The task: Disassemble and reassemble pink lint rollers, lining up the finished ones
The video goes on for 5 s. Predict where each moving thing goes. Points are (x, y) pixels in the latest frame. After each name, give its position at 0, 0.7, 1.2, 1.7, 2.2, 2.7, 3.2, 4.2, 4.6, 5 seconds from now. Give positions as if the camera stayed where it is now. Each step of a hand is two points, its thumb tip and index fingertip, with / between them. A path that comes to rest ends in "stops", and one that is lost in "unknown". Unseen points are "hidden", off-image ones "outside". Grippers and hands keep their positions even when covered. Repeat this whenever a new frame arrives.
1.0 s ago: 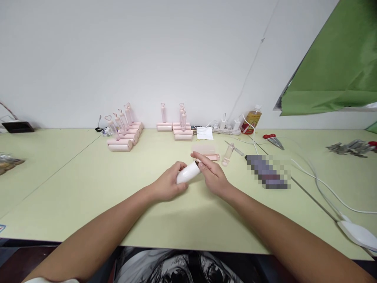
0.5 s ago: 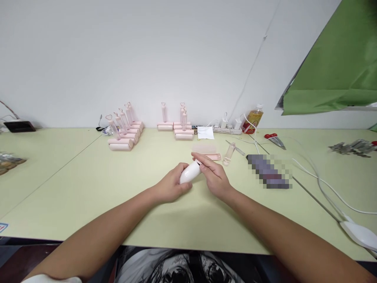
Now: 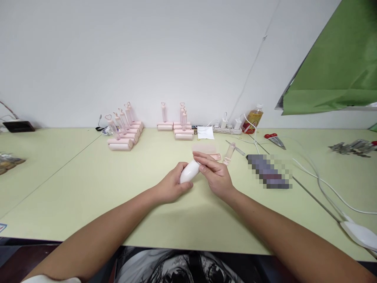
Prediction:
white adhesive roll: (190, 171) (188, 168) (179, 164) (178, 164) (179, 166) (178, 164) (179, 167) (178, 164) stops
pink roller frame: (212, 156) (212, 156) (205, 158) (199, 160) (196, 168) (195, 163) (193, 167) (189, 166) (188, 164) (186, 165)
left hand: (191, 183)/(192, 169) (189, 180)/(188, 168) (184, 171)/(177, 150) (183, 173)/(179, 152) (184, 174)/(182, 156) (185, 172)/(178, 152) (185, 171)/(178, 152) (185, 159)/(179, 152) stops
right hand: (200, 165)/(194, 159) (205, 165)/(211, 141) (203, 161)/(201, 149) (209, 163)/(206, 160) (202, 173)/(202, 174) (192, 171)/(191, 166) (186, 178)/(187, 156) (185, 180)/(182, 169) (184, 180)/(182, 165) (183, 178)/(182, 165)

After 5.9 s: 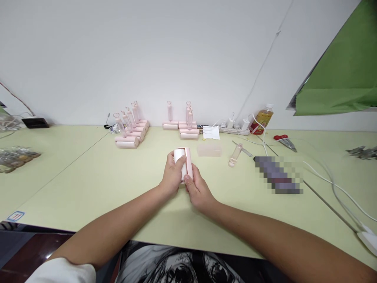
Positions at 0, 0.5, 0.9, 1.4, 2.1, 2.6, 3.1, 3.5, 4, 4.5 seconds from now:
white adhesive roll: (180, 163) (179, 163) (180, 163) (184, 169) (183, 174) (184, 173) stops
pink roller frame: (188, 164) (188, 163) (188, 164) (187, 177) (190, 178) (190, 183) stops
clear pink handle tube: (236, 152) (236, 152) (236, 152) (236, 152) (238, 149) (191, 169) (184, 165) (187, 172) (187, 177) (187, 181)
pink heart-loop cap: (232, 163) (232, 163) (232, 163) (232, 163) (232, 163) (232, 163) (229, 161) (204, 168) (201, 175) (200, 179)
left hand: (184, 155)/(181, 153) (184, 155)/(181, 153) (184, 155)/(181, 154) (188, 167)/(186, 160) (184, 169)/(181, 159) (196, 176)/(197, 160) (188, 168)/(187, 162) (194, 173)/(192, 169) (194, 179)/(192, 174) (194, 185)/(191, 179)
right hand: (186, 175)/(185, 164) (186, 175)/(185, 164) (186, 175)/(185, 163) (210, 155)/(209, 150) (235, 149)/(236, 144) (204, 157)/(198, 162) (225, 159)/(228, 158) (202, 166)/(203, 170) (197, 176)/(203, 184) (196, 181)/(202, 188)

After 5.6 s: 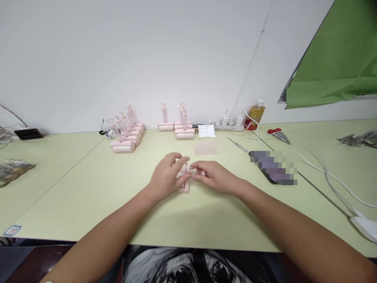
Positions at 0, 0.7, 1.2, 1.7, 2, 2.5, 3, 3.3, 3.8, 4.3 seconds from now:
white adhesive roll: (182, 173) (176, 161) (169, 154) (171, 156) (171, 157) (173, 158) (176, 161) (175, 161) (175, 140) (180, 147)
pink roller frame: (186, 183) (181, 166) (176, 159) (178, 161) (178, 161) (180, 164) (183, 167) (182, 165) (179, 147) (178, 155)
clear pink handle tube: (189, 170) (196, 159) (192, 164) (191, 165) (192, 165) (191, 168) (192, 171) (192, 170) (189, 158) (172, 175)
pink heart-loop cap: (201, 172) hidden hidden hidden hidden hidden hidden hidden hidden (168, 191)
left hand: (188, 172)/(186, 159) (182, 171)/(179, 160) (175, 156)/(176, 158) (177, 161)/(177, 157) (177, 161)/(176, 155) (179, 163)/(177, 157) (182, 168)/(180, 159) (182, 167)/(179, 159) (177, 157)/(179, 151) (180, 158)/(179, 163)
right hand: (193, 175)/(192, 172) (201, 169)/(203, 165) (196, 171)/(197, 169) (195, 173)/(194, 169) (195, 172)/(190, 167) (193, 173)/(188, 174) (193, 176)/(187, 175) (193, 175)/(187, 175) (194, 161)/(190, 161) (210, 153)/(209, 143)

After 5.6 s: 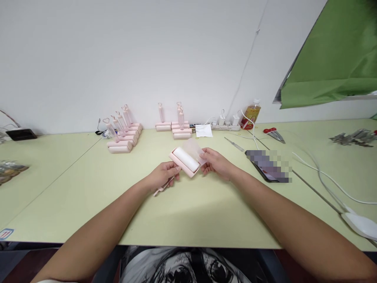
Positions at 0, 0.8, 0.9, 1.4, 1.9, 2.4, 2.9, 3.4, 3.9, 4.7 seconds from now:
clear pink handle tube: (169, 182) (169, 182) (169, 182) (169, 182) (169, 182) (169, 183) (169, 183) (170, 183) (175, 172) (165, 155)
pink heart-loop cap: (158, 192) (158, 192) (158, 192) (157, 193) (157, 192) (158, 192) (156, 193) (158, 194) (162, 180) (151, 147)
translucent roller cover: (194, 153) (192, 153) (192, 153) (190, 157) (189, 159) (188, 160) (187, 162) (188, 162) (189, 161) (189, 166)
left hand: (182, 167)/(178, 175) (182, 168)/(179, 175) (182, 169)/(179, 175) (182, 170)/(180, 175) (182, 169)/(179, 176) (183, 170)/(180, 176) (183, 170)/(179, 176) (182, 169)/(180, 176) (185, 173)/(180, 175) (178, 164)/(175, 164)
right hand: (198, 155)/(199, 156) (196, 156)/(197, 156) (196, 157)/(197, 156) (195, 158)/(194, 158) (193, 161)/(191, 160) (192, 163)/(189, 161) (189, 167)/(186, 160) (189, 165)/(187, 162) (194, 157)/(192, 167) (196, 155)/(191, 170)

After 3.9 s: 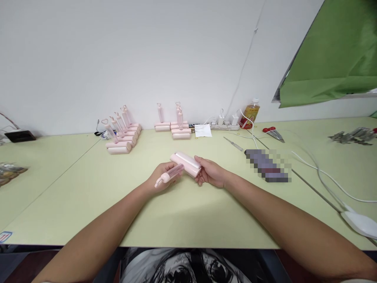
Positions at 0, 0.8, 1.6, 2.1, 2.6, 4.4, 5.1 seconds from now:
pink roller frame: (184, 166) (183, 163) (165, 146) (162, 129) stops
clear pink handle tube: (174, 172) (164, 155) (160, 134) (158, 119) (161, 116) stops
pink heart-loop cap: (161, 181) (150, 148) (157, 123) (155, 111) (158, 108) stops
translucent roller cover: (188, 161) (188, 167) (165, 151) (162, 134) stops
pink lint roller: (118, 148) (118, 148) (118, 148) (118, 148) (118, 148) (138, 150) (184, 150)
translucent roller cover: (118, 151) (118, 151) (118, 151) (118, 151) (118, 151) (138, 153) (184, 153)
pink lint roller: (123, 141) (123, 141) (123, 141) (123, 141) (123, 141) (141, 144) (186, 143)
left hand: (184, 174)/(180, 175) (178, 164)/(174, 164) (163, 144)/(160, 144) (161, 130)/(158, 130) (163, 127)/(160, 126) (143, 130)/(140, 132) (186, 128)/(183, 130)
right hand: (194, 157)/(191, 167) (195, 155)/(191, 170) (190, 160)/(187, 174) (188, 164)/(186, 174) (187, 166)/(186, 174) (186, 171)/(186, 175) (185, 172)/(186, 175)

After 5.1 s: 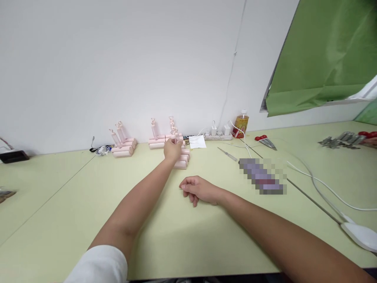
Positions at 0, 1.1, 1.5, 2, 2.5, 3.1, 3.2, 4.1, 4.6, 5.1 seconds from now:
pink lint roller: (179, 164) (179, 165) (180, 165) (175, 175) (182, 178) (163, 168) (162, 168) (196, 177) (197, 197) (192, 193)
translucent roller cover: (179, 167) (179, 168) (181, 167) (177, 178) (186, 180) (190, 171) (190, 171) (192, 169) stops
left hand: (181, 141)/(177, 143) (183, 153)/(178, 154) (184, 155)/(181, 155) (172, 158)/(170, 165) (178, 173)/(179, 174) (157, 162)/(157, 165) (157, 161)/(156, 165) (182, 184)/(185, 174) (187, 186)/(183, 185) (181, 189)/(176, 186)
right hand: (180, 187)/(182, 190) (180, 187)/(181, 190) (180, 188)/(181, 190) (180, 184)/(182, 190) (183, 179)/(180, 177) (194, 172)/(196, 165) (196, 172)/(197, 166) (193, 165)/(192, 168) (187, 191)/(189, 193) (187, 189)/(183, 185)

